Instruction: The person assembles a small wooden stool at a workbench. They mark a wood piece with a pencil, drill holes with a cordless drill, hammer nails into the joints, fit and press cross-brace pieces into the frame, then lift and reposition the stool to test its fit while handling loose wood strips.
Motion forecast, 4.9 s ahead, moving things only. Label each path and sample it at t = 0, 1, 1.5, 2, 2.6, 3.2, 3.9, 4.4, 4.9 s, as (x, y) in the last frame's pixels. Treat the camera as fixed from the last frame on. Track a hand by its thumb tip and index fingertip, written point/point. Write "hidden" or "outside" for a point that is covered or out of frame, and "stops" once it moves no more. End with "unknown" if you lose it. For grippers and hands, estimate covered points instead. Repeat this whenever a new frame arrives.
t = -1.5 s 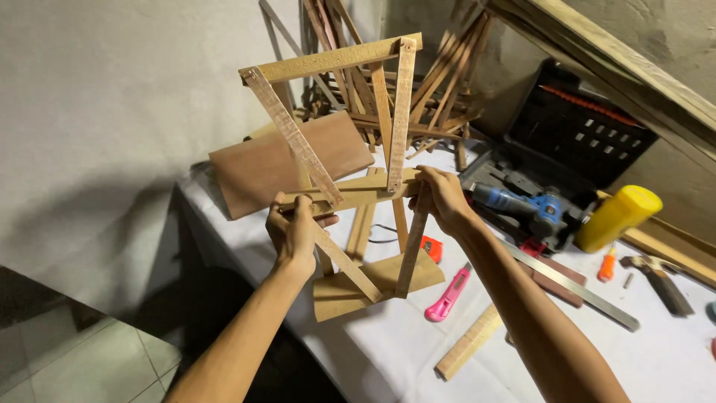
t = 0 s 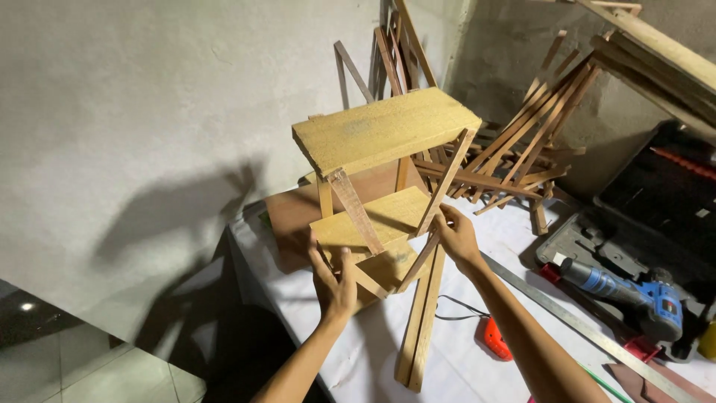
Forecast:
long wooden strip: (426, 313) (426, 313) (426, 313) (426, 313) (426, 313) (441, 302) (438, 304) (437, 308) (451, 311)
left hand: (346, 250)/(313, 231) (357, 260)/(348, 233) (346, 257)/(348, 238) (375, 273)/(367, 272) (407, 309)/(401, 317) (416, 326)/(416, 302) (415, 312)/(411, 298) (435, 340)/(419, 328) (441, 342)/(433, 320)
right hand: (438, 214)/(434, 204) (441, 252)/(423, 214) (437, 255)/(422, 217) (443, 265)/(432, 224) (441, 303)/(431, 284) (428, 305)/(425, 289) (423, 305)/(420, 285) (451, 328)/(441, 317) (448, 321)/(456, 292)

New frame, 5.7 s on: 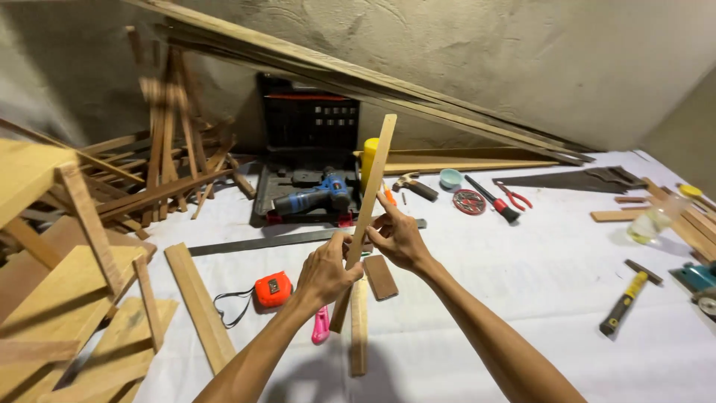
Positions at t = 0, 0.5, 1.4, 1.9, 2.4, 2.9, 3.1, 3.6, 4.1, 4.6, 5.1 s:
long wooden strip: (364, 222) (497, 243) (488, 253) (479, 252) (479, 249) stops
short wooden strip: (358, 325) (358, 325) (358, 325) (358, 325) (358, 325) (358, 325) (358, 325) (358, 325) (342, 328) (366, 273) (420, 264)
left hand: (361, 265)/(349, 245) (471, 276)/(471, 256) (465, 260)/(468, 247) (452, 258)/(458, 251) (448, 255)/(457, 245) (451, 263)/(450, 255) (430, 277)/(430, 271) (344, 307)/(333, 298) (344, 326)/(337, 318) (361, 271)/(358, 265) (410, 260)/(408, 254)
right hand: (370, 230)/(379, 189) (501, 252)/(533, 218) (514, 259)/(510, 247) (501, 250)/(502, 246) (502, 249)/(500, 242) (507, 259)/(504, 240) (482, 261)/(477, 240) (379, 311)/(365, 279) (362, 320)/(344, 295) (375, 275)/(367, 242) (424, 264)/(417, 231)

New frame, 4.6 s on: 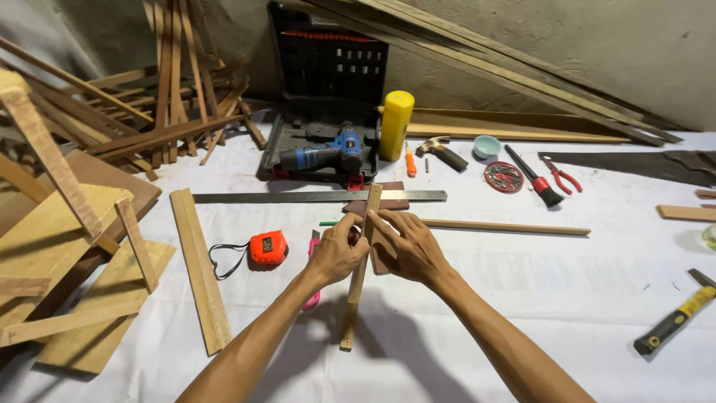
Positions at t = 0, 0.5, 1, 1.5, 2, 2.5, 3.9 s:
short wooden strip: (364, 244) (419, 243) (519, 276) (488, 255) (433, 258) stops
left hand: (365, 239)/(363, 232) (419, 236)/(418, 229) (519, 270)/(516, 263) (490, 227)/(489, 206) (426, 226)/(419, 215) (424, 226)/(418, 214) (430, 229)/(420, 219)
right hand: (379, 246)/(373, 210) (434, 243)/(430, 205) (542, 283)/(544, 243) (504, 255)/(496, 223) (452, 232)/(444, 211) (442, 225)/(441, 216) (444, 227)/(445, 219)

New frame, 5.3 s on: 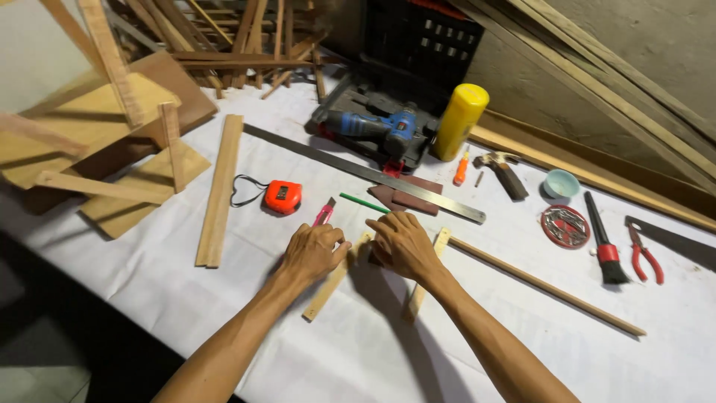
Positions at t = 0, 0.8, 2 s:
long wooden strip: (220, 190) (223, 197) (241, 161)
left hand: (348, 246)/(337, 245) (213, 209)/(209, 204) (229, 169)/(228, 163)
right hand: (377, 245)/(371, 221) (229, 212)/(212, 188) (252, 176)/(232, 139)

